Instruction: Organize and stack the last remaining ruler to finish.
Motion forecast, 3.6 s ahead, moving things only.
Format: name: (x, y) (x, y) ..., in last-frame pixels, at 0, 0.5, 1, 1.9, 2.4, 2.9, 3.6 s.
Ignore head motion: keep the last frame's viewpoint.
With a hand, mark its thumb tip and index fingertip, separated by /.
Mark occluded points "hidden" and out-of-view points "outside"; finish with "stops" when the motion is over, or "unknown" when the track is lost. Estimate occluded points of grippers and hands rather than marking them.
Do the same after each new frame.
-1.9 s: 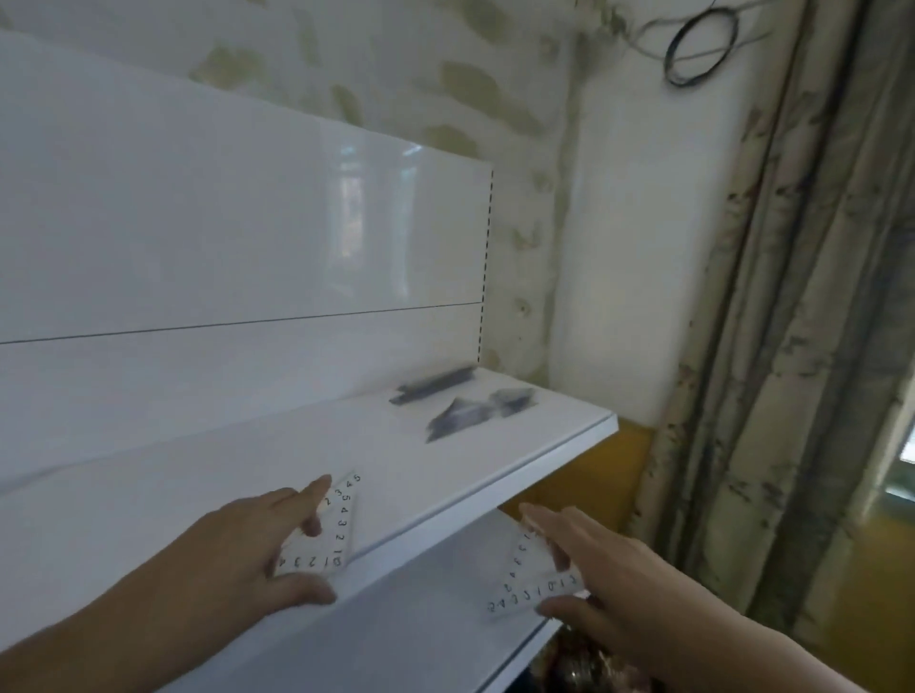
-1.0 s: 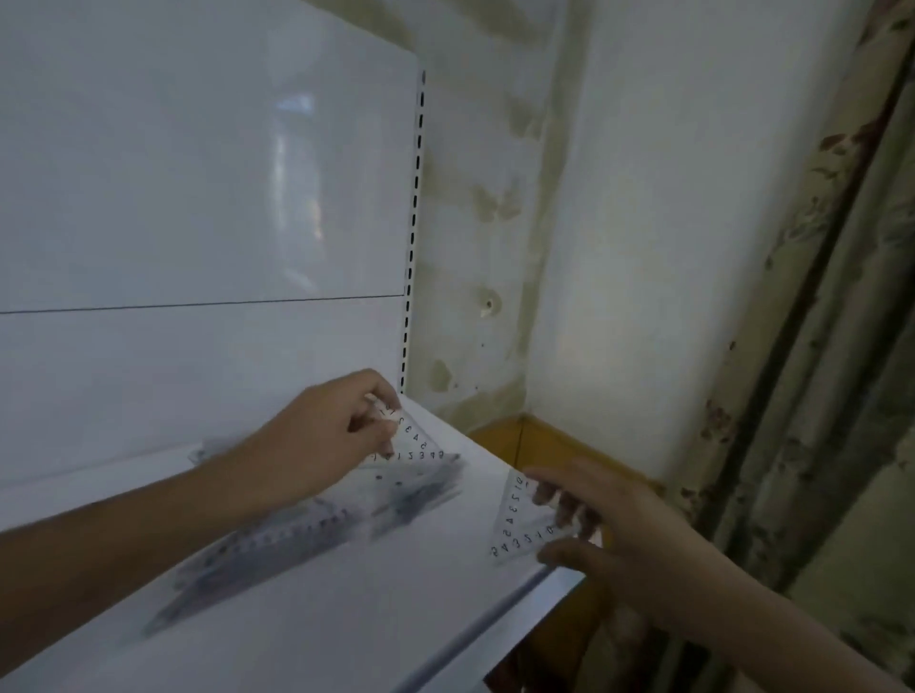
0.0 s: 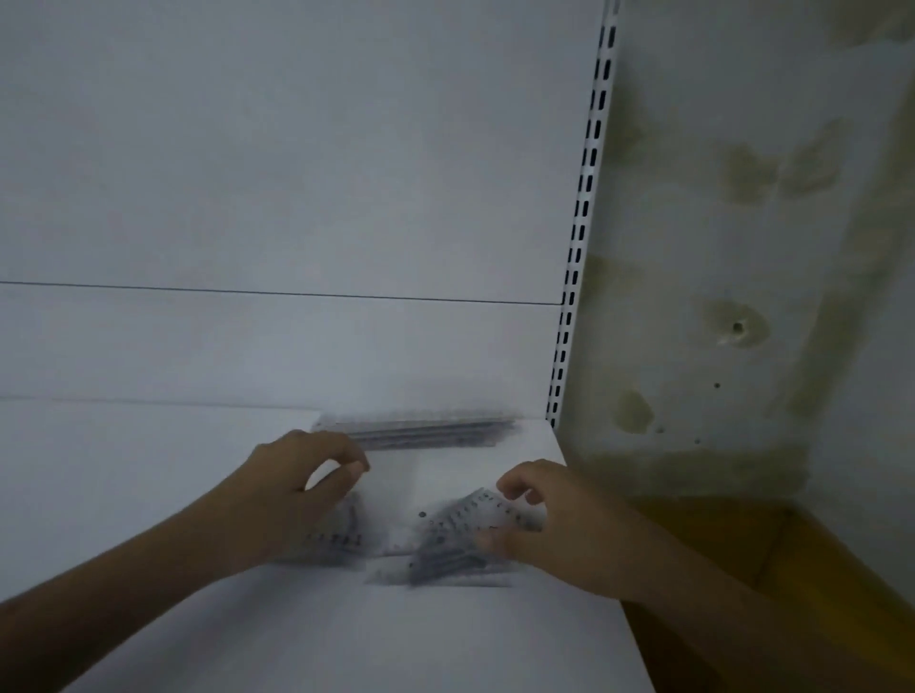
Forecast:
clear set square with dark edge: hidden hidden hidden outside outside outside (67, 582)
left hand: (357, 461)/(368, 472) (109, 496)/(130, 505) outside outside outside outside (52, 648)/(73, 567)
right hand: (473, 532)/(486, 469) (398, 583)/(454, 475) outside outside outside outside unknown

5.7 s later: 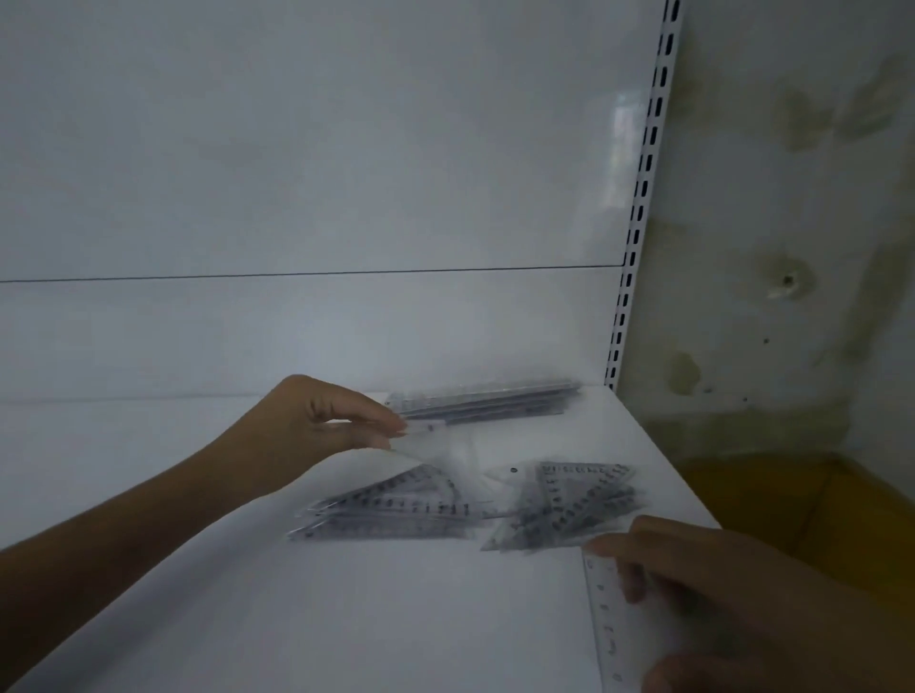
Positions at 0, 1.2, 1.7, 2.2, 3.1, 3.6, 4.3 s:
clear set square with dark edge: hidden hidden hidden (414, 453) (352, 604) stops
clear plastic ruler with faint numbers: hidden hidden hidden hidden (587, 624) (616, 531) hidden

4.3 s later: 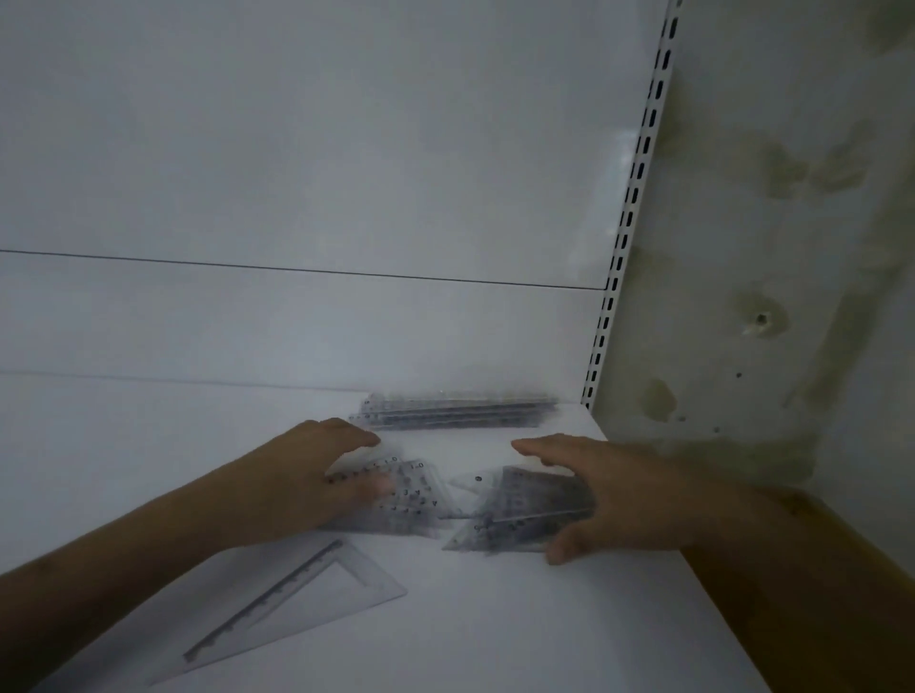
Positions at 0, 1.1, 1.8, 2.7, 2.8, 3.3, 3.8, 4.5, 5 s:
left hand: (384, 480)/(394, 433) (479, 491)/(478, 489) (483, 417)/(474, 449) (381, 451)/(376, 441) (271, 458)/(275, 448) outside outside outside unknown
right hand: (536, 554)/(504, 437) (568, 529)/(528, 477) (553, 538)/(526, 461) (556, 540)/(511, 431) (497, 544)/(456, 438) outside outside outside outside

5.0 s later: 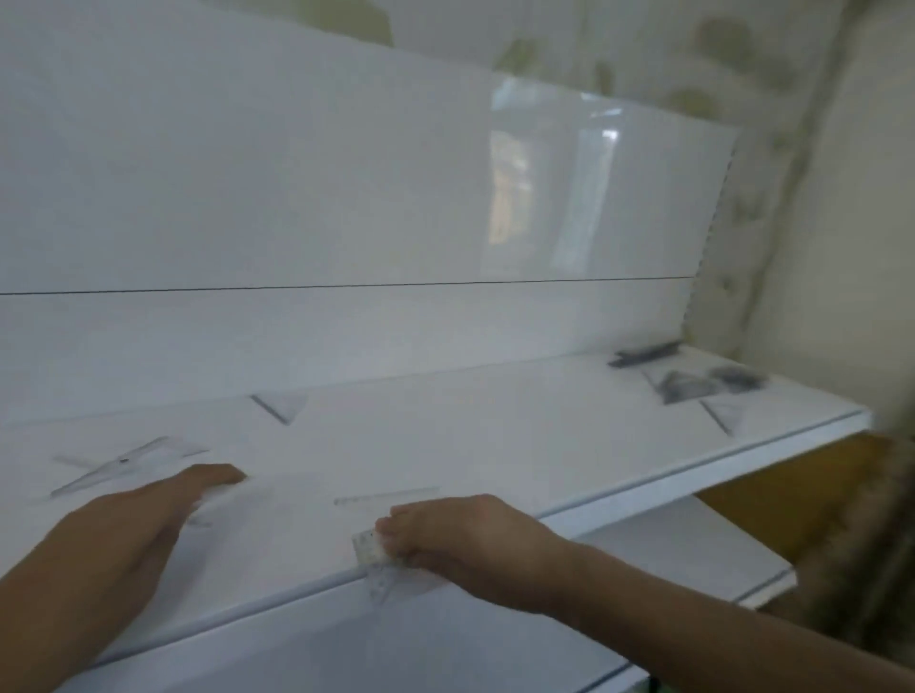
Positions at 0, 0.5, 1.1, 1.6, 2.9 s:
clear numbered set square: hidden (448, 447) (713, 381) (702, 346) hidden
clear set square with bold numbers: (383, 562) (586, 415) (822, 420) (785, 360) (781, 349)
right hand: (403, 551)/(387, 540) (626, 413)/(592, 398) (829, 430)/(826, 393) (801, 371)/(788, 344) (796, 345)/(760, 325)

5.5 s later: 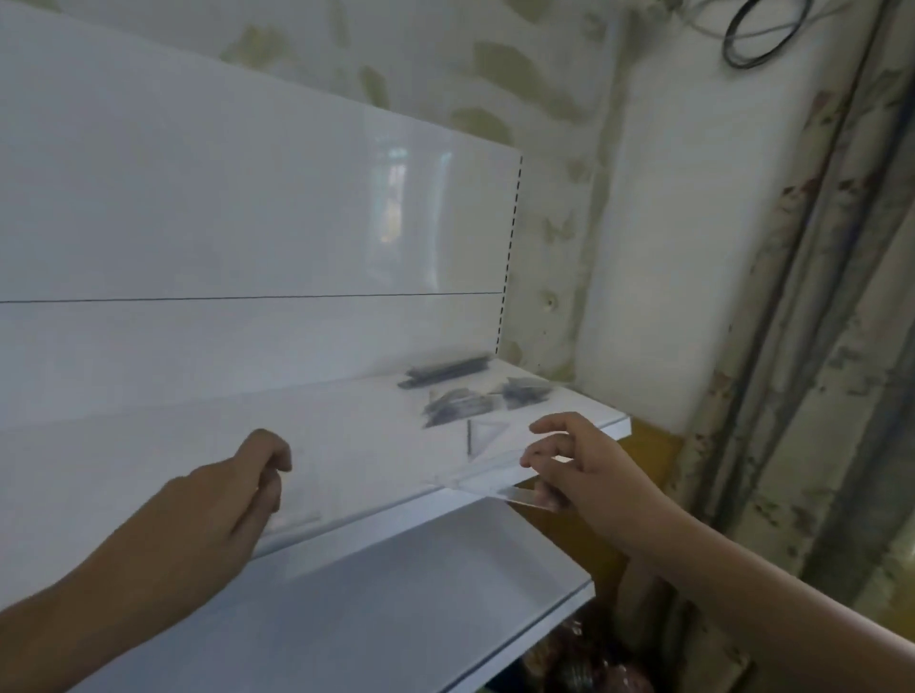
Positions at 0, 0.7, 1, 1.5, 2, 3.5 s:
clear plastic set square: (279, 526) (438, 358) (418, 361) (412, 353) (422, 366) hidden
clear plastic set square: (500, 489) (524, 366) (505, 360) (488, 336) (473, 378) hidden
left hand: (260, 506)/(277, 498) (434, 369)/(455, 348) (421, 376)/(427, 348) (419, 359)/(421, 346) (431, 374)/(429, 361) (459, 406)/(410, 397)
right hand: (528, 452)/(523, 434) (541, 360)/(538, 355) (508, 352)/(503, 348) (481, 326)/(480, 320) (480, 377)/(484, 380) (509, 388)/(491, 382)

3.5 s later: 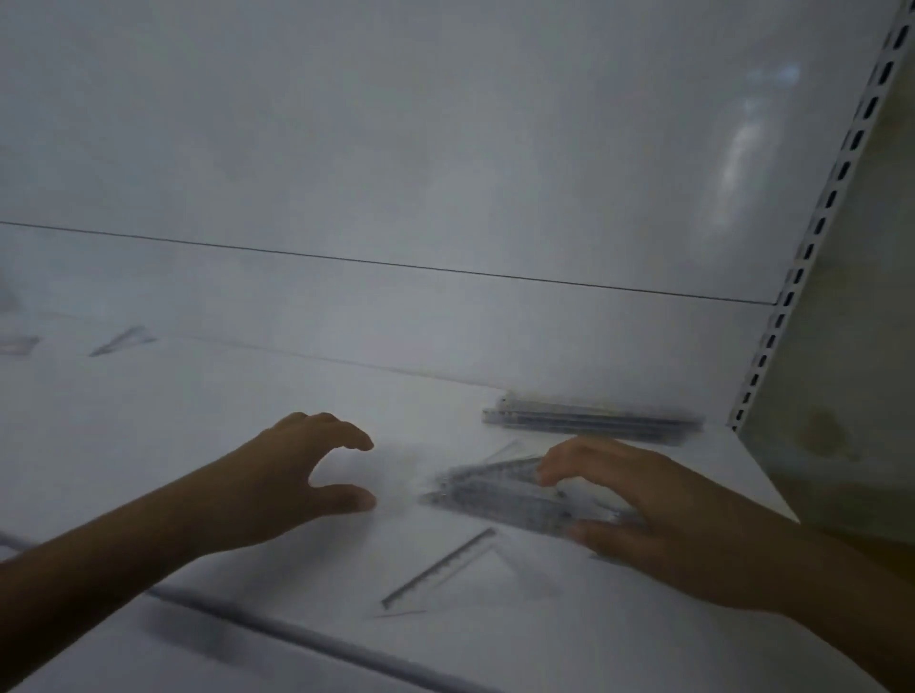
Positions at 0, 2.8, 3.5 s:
clear plastic set square: hidden (139, 442) (532, 463)
clear plastic set square: hidden outside (790, 531)
left hand: (376, 511)/(389, 447) (72, 468)/(165, 460) (560, 467)/(597, 449)
right hand: (566, 523)/(540, 490) outside (850, 578)/(798, 523)

